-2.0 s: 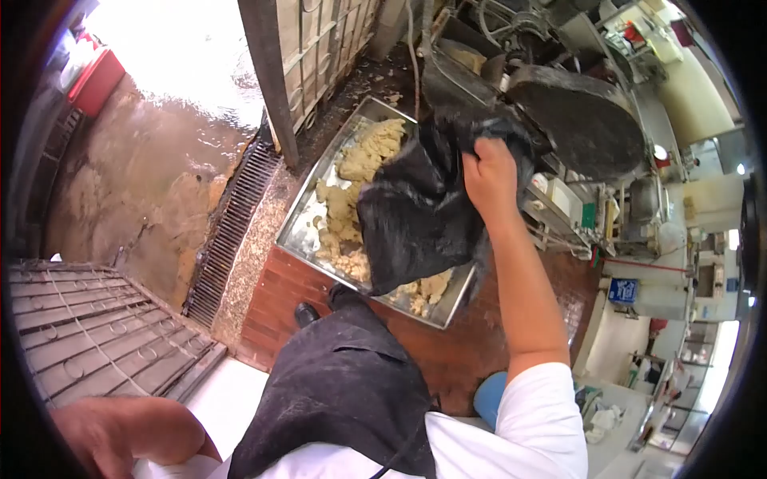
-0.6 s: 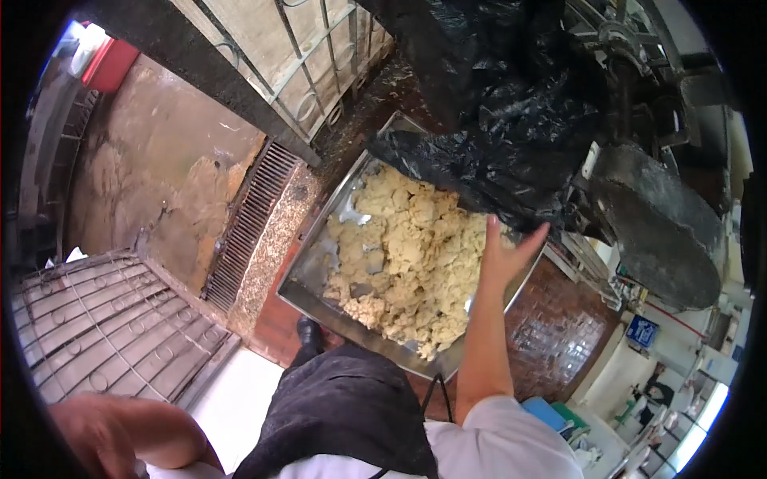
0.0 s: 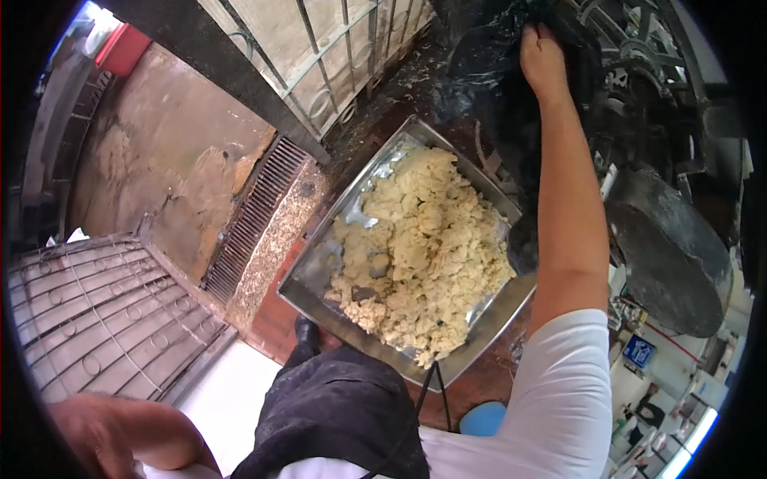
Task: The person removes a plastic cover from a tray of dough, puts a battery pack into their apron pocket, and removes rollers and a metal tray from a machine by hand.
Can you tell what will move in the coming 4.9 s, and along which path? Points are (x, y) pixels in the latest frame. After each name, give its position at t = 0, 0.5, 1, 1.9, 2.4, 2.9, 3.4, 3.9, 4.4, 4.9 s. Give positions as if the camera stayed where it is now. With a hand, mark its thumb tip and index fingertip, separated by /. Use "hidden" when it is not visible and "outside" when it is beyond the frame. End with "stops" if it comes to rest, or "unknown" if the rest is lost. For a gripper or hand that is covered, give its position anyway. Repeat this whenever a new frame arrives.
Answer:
black plastic cover: (515, 84) (530, 84) (556, 109) (556, 131) (592, 84) (627, 151) stops
right hand: (528, 23)/(530, 20) (494, 56)/(512, 43) (577, 85)/(582, 85) (507, 179)/(527, 172) (538, 67)/(542, 74) (550, 165)/(549, 156) (292, 467)/(278, 436) outside/(172, 459) outside/(189, 456) outside/(199, 478)

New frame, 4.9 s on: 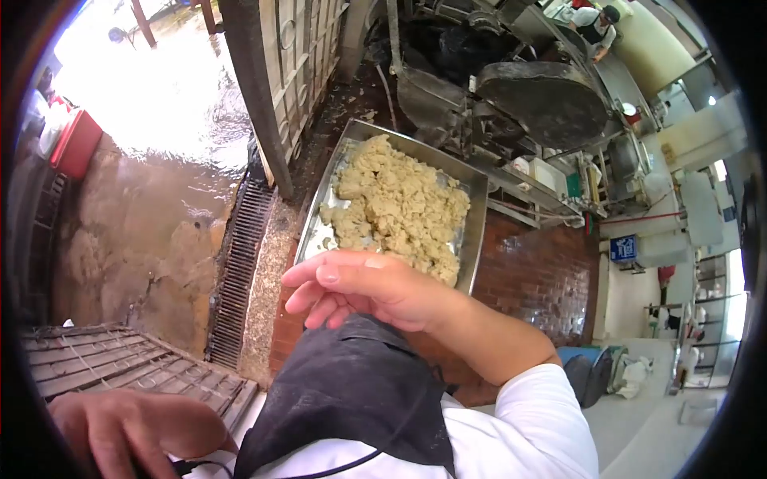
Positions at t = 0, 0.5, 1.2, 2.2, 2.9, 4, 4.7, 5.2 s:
right hand: (322, 268)/(292, 282) (314, 274)/(286, 283) (292, 345)/(268, 342) (216, 413)/(213, 411) (220, 433)/(215, 430) (451, 267)/(414, 285) (489, 222)/(452, 242) (491, 197)/(449, 232)

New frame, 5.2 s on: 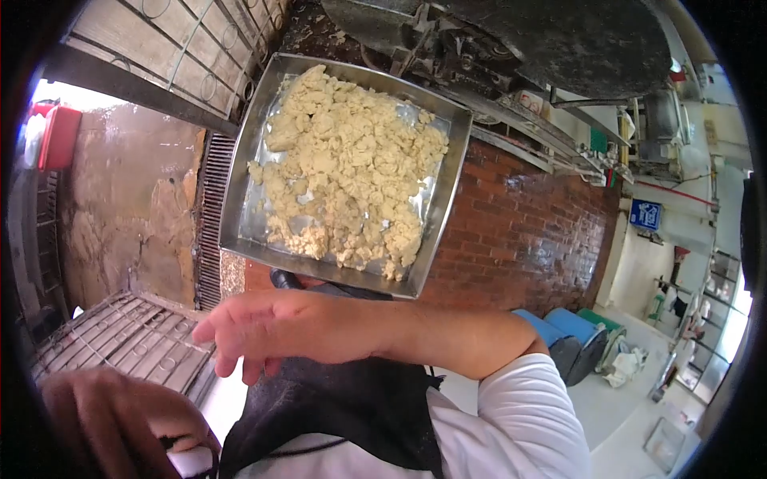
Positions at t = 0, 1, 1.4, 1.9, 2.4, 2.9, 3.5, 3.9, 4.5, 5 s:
grey battery pack with barcode label: hidden (309, 272) (329, 268) (351, 258) (337, 262) (383, 321) (373, 306) (371, 307) (390, 323) (392, 313)
small black box with cables: hidden (382, 288) (388, 283) (403, 264) (420, 285) (434, 349) (426, 362) (418, 369) (420, 375) (418, 368)
right hand: (226, 330)/(209, 344) (383, 227)/(331, 235) (394, 223)/(370, 244) (402, 216)/(392, 219) (423, 237)/(381, 253) (423, 296)/(406, 326) (422, 335)/(400, 327) (406, 362)/(389, 342) (408, 364)/(388, 335) (405, 359)/(386, 327)

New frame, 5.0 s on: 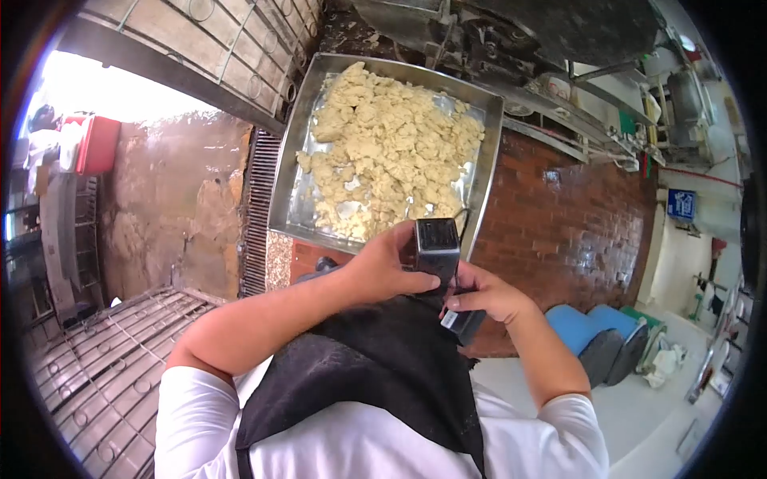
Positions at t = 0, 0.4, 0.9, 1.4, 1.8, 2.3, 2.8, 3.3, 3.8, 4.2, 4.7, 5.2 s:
grey battery pack with barcode label: (436, 254) (440, 289) (449, 298) (456, 298) (468, 287) (469, 290) (470, 296) (469, 297) (467, 304) (466, 288) (427, 281) (422, 286)
small black box with cables: (463, 319) (493, 321) (475, 326) (477, 343) (488, 347) (490, 342) (491, 345) (494, 346) (492, 349) (497, 334) (479, 314) (478, 313)
left hand: (436, 286)/(437, 240) (421, 289)/(459, 267) (428, 297)/(457, 278) (445, 297)/(464, 289) (389, 277)/(385, 235) (391, 291)/(392, 285) (369, 262)/(370, 266) (367, 294)/(379, 291) (412, 311)/(409, 300) (377, 292)/(373, 287) (344, 302)/(346, 294) (363, 303)/(371, 295)
right hand: (449, 306)/(431, 278) (489, 272)/(458, 291) (476, 280)/(438, 294) (471, 307)/(440, 313) (488, 317)/(460, 310) (486, 319)/(465, 308) (485, 326)/(465, 313) (485, 327)/(464, 314) (483, 336)/(463, 320) (486, 322)/(465, 305) (452, 312)/(433, 299) (448, 315)/(434, 306)

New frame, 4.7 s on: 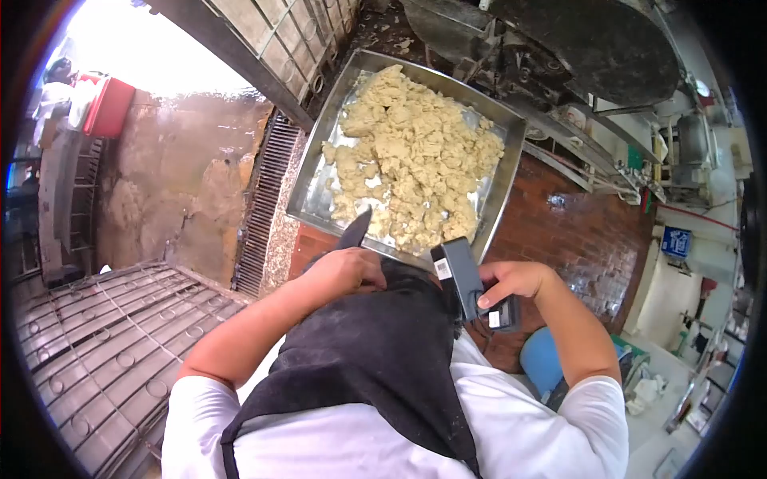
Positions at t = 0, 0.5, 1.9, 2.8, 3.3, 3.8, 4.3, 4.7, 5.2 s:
grey battery pack with barcode label: (459, 278) (454, 282) (441, 291) (420, 285) (419, 287) (412, 282) (404, 277) (414, 275) hidden
small black box with cables: (503, 313) (504, 311) (491, 282) (474, 296) (474, 295) (469, 289) (455, 278) (456, 276) (469, 282)
left hand: (377, 291)/(379, 284) (394, 294)/(401, 288) (417, 271)/(412, 271) (414, 272)/(399, 272) (405, 274)/(403, 271) (397, 272)/(394, 271) (398, 270)/(388, 263) (397, 274)/(400, 268) (419, 277)/(422, 280)
right hand: (481, 308)/(460, 296) (478, 311)/(461, 303) (442, 285)/(458, 292) (474, 268)/(443, 277) (473, 263)/(446, 277) (477, 270)/(449, 275) (458, 295)/(459, 249) (455, 288)/(468, 246) (465, 293)/(485, 257)

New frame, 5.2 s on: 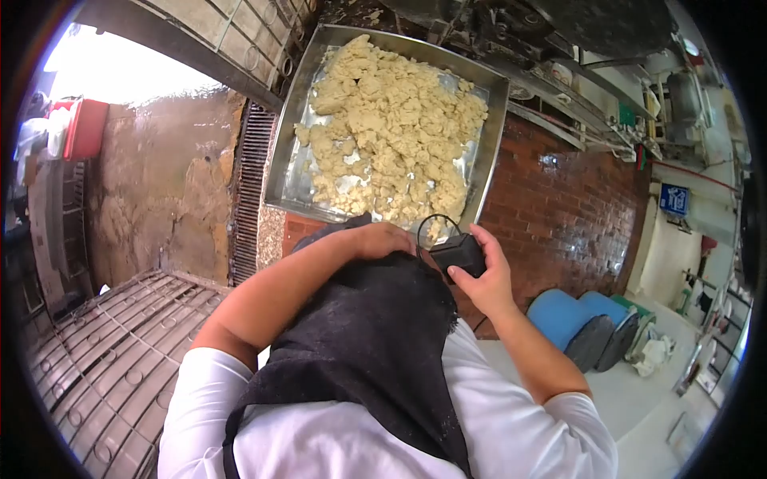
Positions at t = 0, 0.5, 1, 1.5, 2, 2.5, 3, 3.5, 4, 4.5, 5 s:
grey battery pack with barcode label: hidden hidden hidden (366, 271) (370, 275) (370, 272) (371, 270) (372, 269) (359, 273) (334, 276) (330, 286)
small black box with cables: (458, 257) (434, 254) (424, 254) (413, 264) (409, 267) (412, 262) (410, 260) (412, 260) (407, 272) (369, 284) (361, 294)
left hand: (405, 255)/(409, 258) (391, 261)/(391, 257) (376, 256)/(372, 253) (383, 249)/(389, 247) (396, 246)/(399, 245) (397, 245)/(400, 241) (397, 240)/(399, 238) (398, 242)/(402, 238) (385, 246)/(388, 242) (356, 257)/(361, 249) (355, 268)/(359, 258)
right hand: (454, 270)/(473, 229) (433, 267)/(447, 230) (423, 268)/(441, 230) (416, 282)/(431, 247) (413, 293)/(421, 252) (430, 303)/(424, 274) (423, 292)/(428, 282) (423, 287)/(419, 265) (409, 298)/(422, 273) (376, 313)/(398, 300) (370, 323)/(393, 311)

